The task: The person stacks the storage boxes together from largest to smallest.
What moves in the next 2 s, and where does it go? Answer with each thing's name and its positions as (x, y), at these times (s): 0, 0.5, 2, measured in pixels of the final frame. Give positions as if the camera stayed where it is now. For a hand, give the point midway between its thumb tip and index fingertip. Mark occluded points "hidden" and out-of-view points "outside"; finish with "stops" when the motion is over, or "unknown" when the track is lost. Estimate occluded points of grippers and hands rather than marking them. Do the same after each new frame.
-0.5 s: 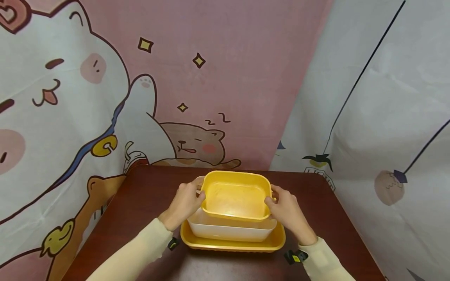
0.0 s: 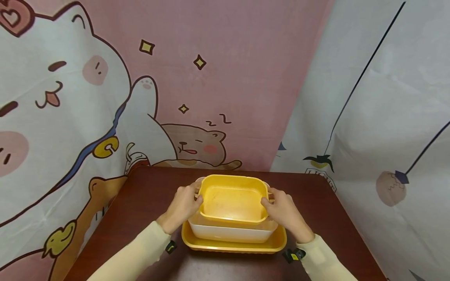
left hand: (206, 190) (205, 194) (214, 205)
right hand: (268, 195) (264, 198) (260, 205)

